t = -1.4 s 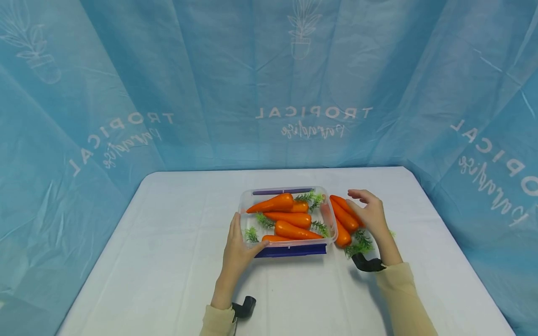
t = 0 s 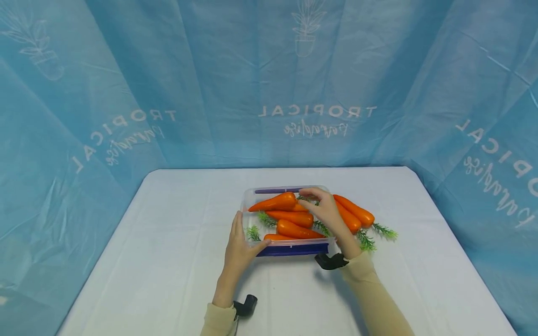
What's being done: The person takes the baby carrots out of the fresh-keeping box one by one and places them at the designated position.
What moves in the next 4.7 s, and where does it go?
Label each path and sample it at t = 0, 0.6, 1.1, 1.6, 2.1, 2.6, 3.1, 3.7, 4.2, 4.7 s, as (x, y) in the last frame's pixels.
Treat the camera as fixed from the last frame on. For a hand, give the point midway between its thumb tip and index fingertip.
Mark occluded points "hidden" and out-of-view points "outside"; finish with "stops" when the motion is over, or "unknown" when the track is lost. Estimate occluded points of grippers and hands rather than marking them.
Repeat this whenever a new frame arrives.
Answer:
orange carrot with green leaves: (277, 203) (277, 203) (276, 202) (276, 207) (278, 207) (277, 205) (282, 202) (302, 193) (324, 188) (342, 187)
right hand: (293, 196) (281, 195) (282, 196) (284, 200) (285, 206) (282, 203) (290, 202) (311, 197) (334, 195) (352, 195)

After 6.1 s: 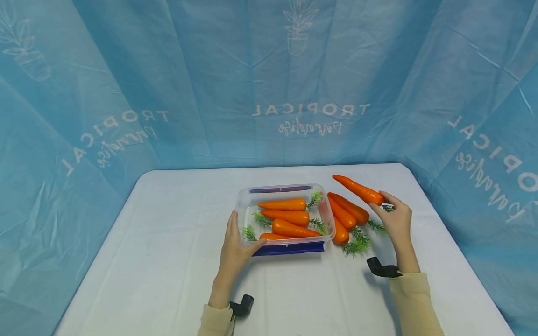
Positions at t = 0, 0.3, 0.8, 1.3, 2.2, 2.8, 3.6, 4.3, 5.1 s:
orange carrot with green leaves: (361, 190) (362, 192) (363, 198) (363, 201) stops
right hand: (368, 197) (368, 200) (369, 203) (369, 207) (370, 208) (361, 197) (314, 199) (290, 207) (289, 221)

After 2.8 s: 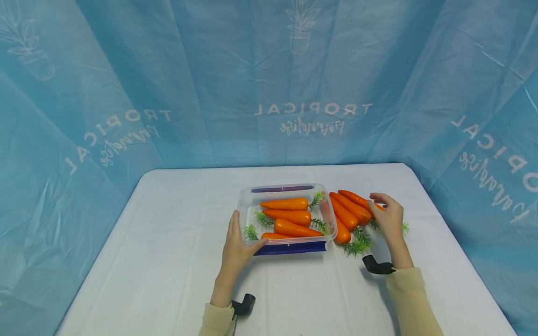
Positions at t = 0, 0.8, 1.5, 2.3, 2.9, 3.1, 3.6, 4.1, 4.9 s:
right hand: (363, 197) (316, 199) (292, 206) (291, 221) (291, 222) (294, 217) (294, 216) (294, 216) (291, 210)

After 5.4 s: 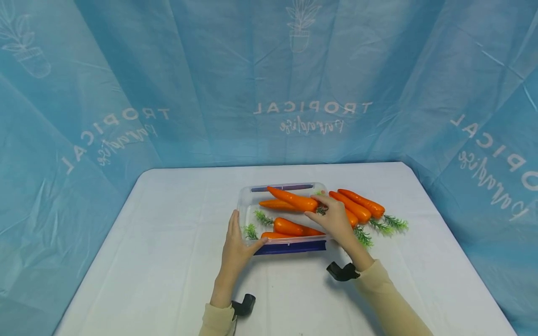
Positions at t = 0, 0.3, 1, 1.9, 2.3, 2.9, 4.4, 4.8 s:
orange carrot with green leaves: (296, 199) (310, 194) (346, 184) (363, 187) (372, 190) (375, 195) stops
right hand: (301, 204) (315, 200) (351, 192) (367, 194) (376, 196) (380, 199) stops

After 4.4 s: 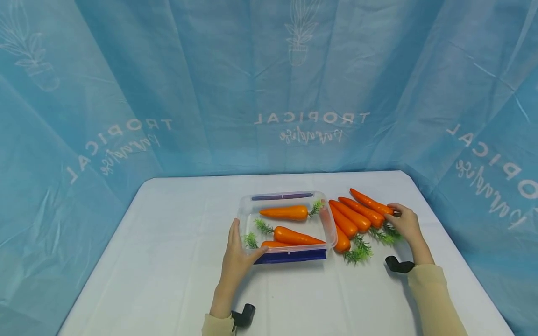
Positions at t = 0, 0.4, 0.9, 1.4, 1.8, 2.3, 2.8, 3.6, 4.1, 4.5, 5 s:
orange carrot with green leaves: (294, 237) (294, 237) (294, 237) (294, 237) (294, 237) (294, 237) (294, 237) (295, 236) (295, 235) (295, 226) (295, 218)
right hand: (380, 209) (380, 206) (366, 200) (336, 201) (312, 206) (290, 217) (289, 223) (288, 234) (288, 234) (289, 224) (289, 216)

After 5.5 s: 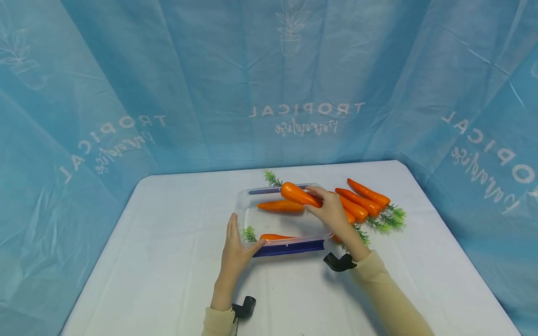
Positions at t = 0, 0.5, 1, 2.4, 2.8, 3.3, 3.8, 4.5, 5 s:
orange carrot with green leaves: (301, 195) (324, 186) (341, 187) (342, 206) (340, 207) (341, 207) (341, 212) stops
right hand: (298, 196) (322, 189) (337, 190) (335, 206) (334, 210) (334, 207) (315, 195) (295, 197) (288, 200)

